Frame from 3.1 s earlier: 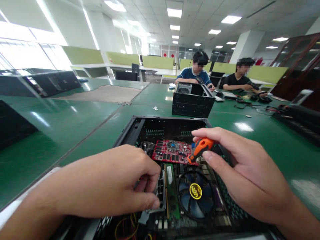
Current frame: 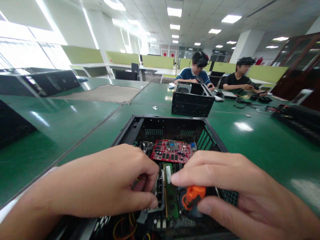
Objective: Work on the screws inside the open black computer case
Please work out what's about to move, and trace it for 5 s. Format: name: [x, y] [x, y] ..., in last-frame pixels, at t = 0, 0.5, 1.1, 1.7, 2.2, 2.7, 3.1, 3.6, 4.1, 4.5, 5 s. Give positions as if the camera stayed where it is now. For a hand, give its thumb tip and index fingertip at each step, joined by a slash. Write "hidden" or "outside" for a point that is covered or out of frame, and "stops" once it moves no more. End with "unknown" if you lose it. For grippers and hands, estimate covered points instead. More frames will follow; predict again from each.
orange and black screwdriver: [193, 197] [192, 151] [191, 155] [192, 154] [194, 170] [194, 188] [196, 196] [196, 176] [194, 155] [197, 156] [186, 154]
right hand: [187, 202]/[165, 191] [199, 152]/[181, 146] [194, 153]/[182, 153] [194, 151]/[179, 147] [194, 168]/[177, 157] [192, 192]/[170, 186] [182, 202]/[172, 194] [189, 179]/[178, 174] [197, 153]/[180, 148] [192, 155]/[192, 160] [196, 149]/[179, 149]

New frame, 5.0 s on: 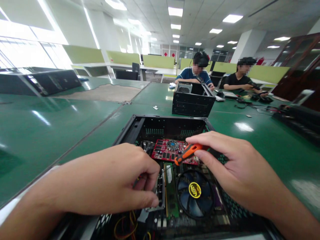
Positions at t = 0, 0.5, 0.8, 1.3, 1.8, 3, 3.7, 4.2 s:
orange and black screwdriver: [187, 153] [196, 148] [196, 148] [195, 149] [200, 168] [193, 185] [195, 152] [195, 151]
right hand: [197, 148]/[180, 148] [203, 138]/[187, 135] [202, 139]/[186, 135] [199, 145]/[183, 139] [200, 166]/[180, 158] [195, 188]/[169, 177] [199, 152]/[182, 146] [199, 150]/[183, 145]

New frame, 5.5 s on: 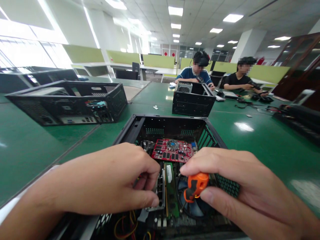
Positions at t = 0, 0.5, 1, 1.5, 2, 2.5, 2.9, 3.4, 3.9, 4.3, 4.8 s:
orange and black screwdriver: [194, 187] [195, 188] [196, 192] [196, 176] [197, 149] [196, 150] [193, 152] [194, 151] [194, 182] [196, 189] [199, 148]
right hand: [193, 195]/[179, 186] [194, 197]/[178, 189] [190, 202]/[181, 196] [191, 179]/[181, 170] [200, 148]/[185, 141] [198, 149]/[183, 146] [200, 149]/[177, 140] [199, 154]/[179, 142] [192, 188]/[175, 176] [186, 194]/[177, 187] [202, 153]/[186, 145]

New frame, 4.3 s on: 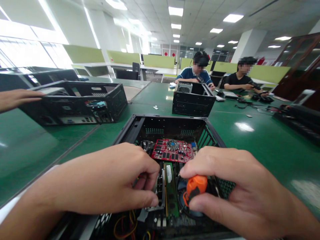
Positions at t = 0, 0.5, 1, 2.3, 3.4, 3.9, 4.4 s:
orange and black screwdriver: [194, 189] [197, 148] [194, 150] [194, 183] [196, 147] [193, 151] [195, 150]
right hand: [184, 194]/[176, 188] [200, 153]/[184, 146] [199, 150]/[182, 145] [190, 187]/[173, 178] [201, 148]/[185, 140] [196, 151]/[181, 144] [195, 150]/[188, 149]

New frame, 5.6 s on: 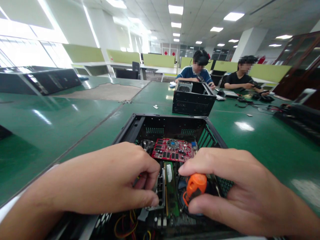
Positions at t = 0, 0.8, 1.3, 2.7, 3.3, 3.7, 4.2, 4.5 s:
orange and black screwdriver: [194, 189] [194, 149] [193, 150] [195, 194] [194, 151] [195, 155] [195, 154] [202, 173]
right hand: [182, 202]/[175, 187] [198, 149]/[182, 142] [198, 149]/[183, 145] [187, 199]/[175, 193] [201, 151]/[183, 145] [195, 152]/[183, 151] [193, 153]/[181, 152] [197, 176]/[180, 163]

